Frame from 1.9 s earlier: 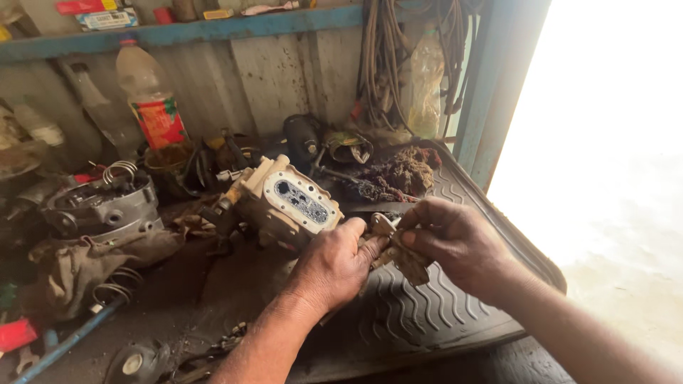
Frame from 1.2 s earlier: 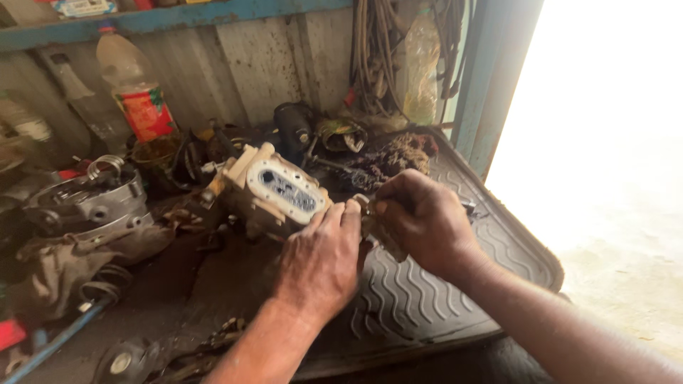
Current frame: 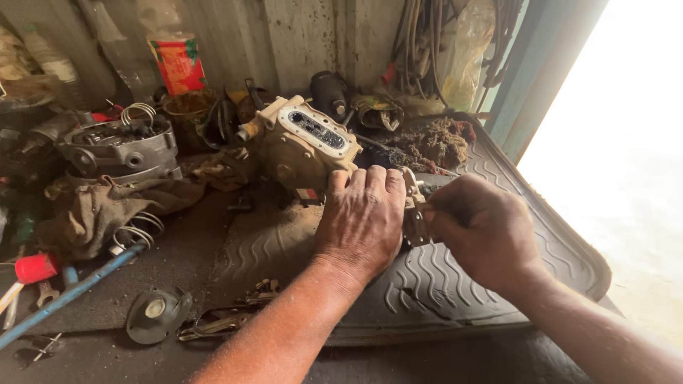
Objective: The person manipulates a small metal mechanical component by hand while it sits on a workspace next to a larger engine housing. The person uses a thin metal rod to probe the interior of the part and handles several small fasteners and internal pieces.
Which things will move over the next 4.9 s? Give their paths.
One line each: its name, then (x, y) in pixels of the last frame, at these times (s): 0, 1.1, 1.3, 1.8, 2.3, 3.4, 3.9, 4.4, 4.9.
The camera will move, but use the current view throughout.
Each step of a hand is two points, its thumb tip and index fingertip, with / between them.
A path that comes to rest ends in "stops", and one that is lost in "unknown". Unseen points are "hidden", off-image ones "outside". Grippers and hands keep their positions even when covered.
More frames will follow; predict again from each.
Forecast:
small piece of sandpaper: (420, 221) (413, 196) (416, 205) hidden hidden hidden (416, 230) (429, 205) hidden
left hand: (388, 191)/(391, 171) (393, 203)/(385, 196) (384, 200)/(385, 191) (382, 195)/(384, 183) (380, 193)/(381, 187) (388, 203)/(391, 168) (389, 210)/(392, 169) (396, 209)/(392, 170) (398, 211)/(390, 178)
right hand: (427, 214)/(433, 206) (422, 192)/(422, 190) (425, 202)/(430, 205) (414, 192)/(426, 198) (410, 202)/(419, 203) (422, 219)/(426, 214) (420, 229)/(433, 226) (437, 199)/(442, 189) (440, 215)/(430, 216)

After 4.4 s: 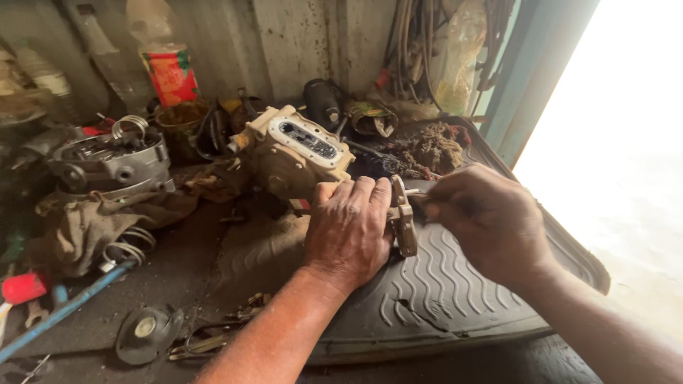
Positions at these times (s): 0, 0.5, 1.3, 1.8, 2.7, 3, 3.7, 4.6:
small piece of sandpaper: (422, 212) hidden hidden hidden hidden hidden (489, 165) (468, 190)
left hand: (389, 217)/(384, 178) (391, 219)/(383, 186) (386, 221)/(385, 184) (381, 220)/(386, 187) (380, 219)/(382, 193) (379, 222)/(384, 190) (377, 219)/(388, 169) (403, 251)/(379, 191)
right hand: (429, 207)/(433, 197) (432, 223)/(422, 224) (418, 218)/(407, 215) (430, 213)/(420, 208) (433, 208)/(426, 203) (423, 200)/(414, 190) (501, 170)/(493, 165) (476, 189)/(473, 179)

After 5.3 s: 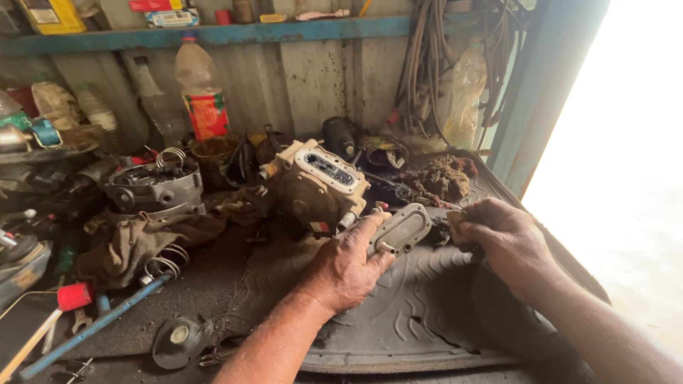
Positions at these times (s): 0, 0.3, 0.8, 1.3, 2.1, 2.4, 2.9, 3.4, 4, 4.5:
small piece of sandpaper: (458, 226) (454, 229) (451, 220) (439, 225) (439, 235) (443, 216) (438, 210) (433, 205) hidden hidden
left hand: (391, 254)/(387, 214) (391, 269)/(384, 216) (390, 264)/(384, 212) (374, 267)/(381, 214) (384, 271)/(389, 215) (394, 261)/(390, 212) (404, 264)/(401, 215) (411, 261)/(403, 212) (414, 262)/(409, 214) (407, 266)/(408, 213)
right hand: (464, 224)/(458, 218) (459, 228)/(455, 223) (458, 220)/(455, 212) (447, 224)/(434, 217) (444, 251)/(428, 223) (453, 217)/(446, 211) (424, 241)/(419, 231) (443, 214)/(438, 205) (409, 251)/(404, 240) (415, 246)/(414, 239)

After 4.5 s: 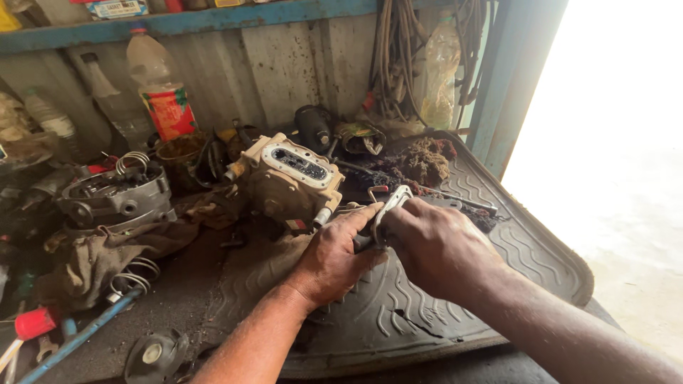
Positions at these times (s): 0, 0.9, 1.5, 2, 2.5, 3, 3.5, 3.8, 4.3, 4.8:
oval metal cover with protruding tube: (387, 215) (395, 218) (393, 217) (395, 215) (392, 230) (392, 217) (390, 220) (393, 226) stops
left hand: (388, 258)/(385, 202) (389, 249)/(386, 218) (388, 248)/(390, 217) (388, 250)/(390, 221) (380, 262)/(378, 233) (385, 249)/(388, 224) (386, 250)/(386, 222) (383, 252)/(384, 226) (383, 252)/(384, 226) (379, 247)/(382, 226)
right hand: (394, 237)/(393, 228) (398, 243)/(401, 242) (400, 241)/(400, 234) (395, 248)/(398, 241) (393, 264)/(399, 256) (386, 239)/(389, 237) (389, 238)/(390, 237) (397, 254)/(388, 252) (395, 253)/(390, 251) (396, 260)/(396, 256)

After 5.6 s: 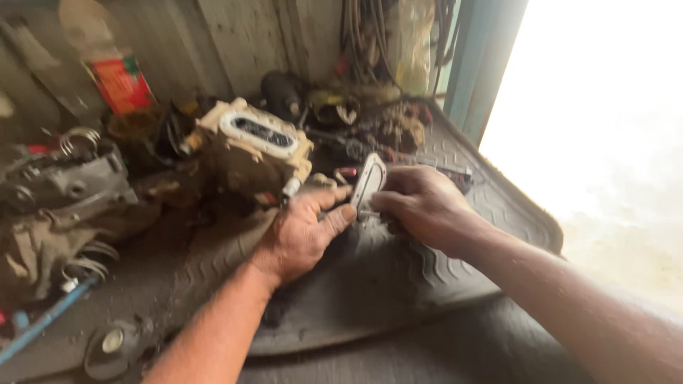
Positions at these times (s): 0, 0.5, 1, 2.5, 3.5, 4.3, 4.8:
oval metal cover with protruding tube: (368, 185) (366, 175) (358, 169) (355, 167) (346, 181) (366, 196) (357, 206)
small piece of sandpaper: hidden (397, 176) (383, 184) (376, 185) (401, 169) hidden hidden
left hand: (355, 210)/(360, 191) (364, 205)/(360, 173) (375, 187)/(348, 164) (377, 188)/(349, 160) (307, 177)/(331, 163) (327, 147)/(351, 192) (344, 157)/(334, 170)
right hand: (375, 199)/(377, 205) (407, 173)/(394, 171) (383, 177)/(384, 167) (381, 182)/(379, 177) (410, 161)/(400, 159) (388, 182)/(382, 184) (383, 197)/(382, 190)

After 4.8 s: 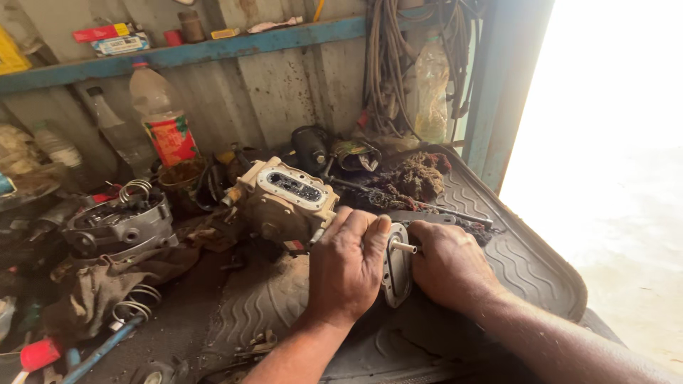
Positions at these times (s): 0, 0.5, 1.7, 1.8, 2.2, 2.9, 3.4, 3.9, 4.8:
oval metal cover with protruding tube: (396, 263) (401, 242) (395, 238) (395, 238) (395, 238) (396, 239) (390, 240) (391, 241) (395, 237)
small piece of sandpaper: hidden hidden hidden hidden hidden (440, 241) hidden hidden (420, 238)
left hand: (384, 218)/(374, 228) (404, 271)/(387, 205) (398, 260)/(392, 207) (397, 258)/(395, 208) (396, 259)/(395, 209) (390, 259)/(394, 212) (389, 260)/(388, 212) (388, 263)/(393, 214) (390, 239)/(384, 219)
right hand: (419, 251)/(417, 244) (422, 246)/(422, 242) (409, 222)/(411, 227) (409, 225)/(410, 227) (413, 217)/(409, 222) (438, 239)/(446, 247) (401, 234)/(414, 234) (405, 236)/(417, 238) (421, 234)/(421, 240)

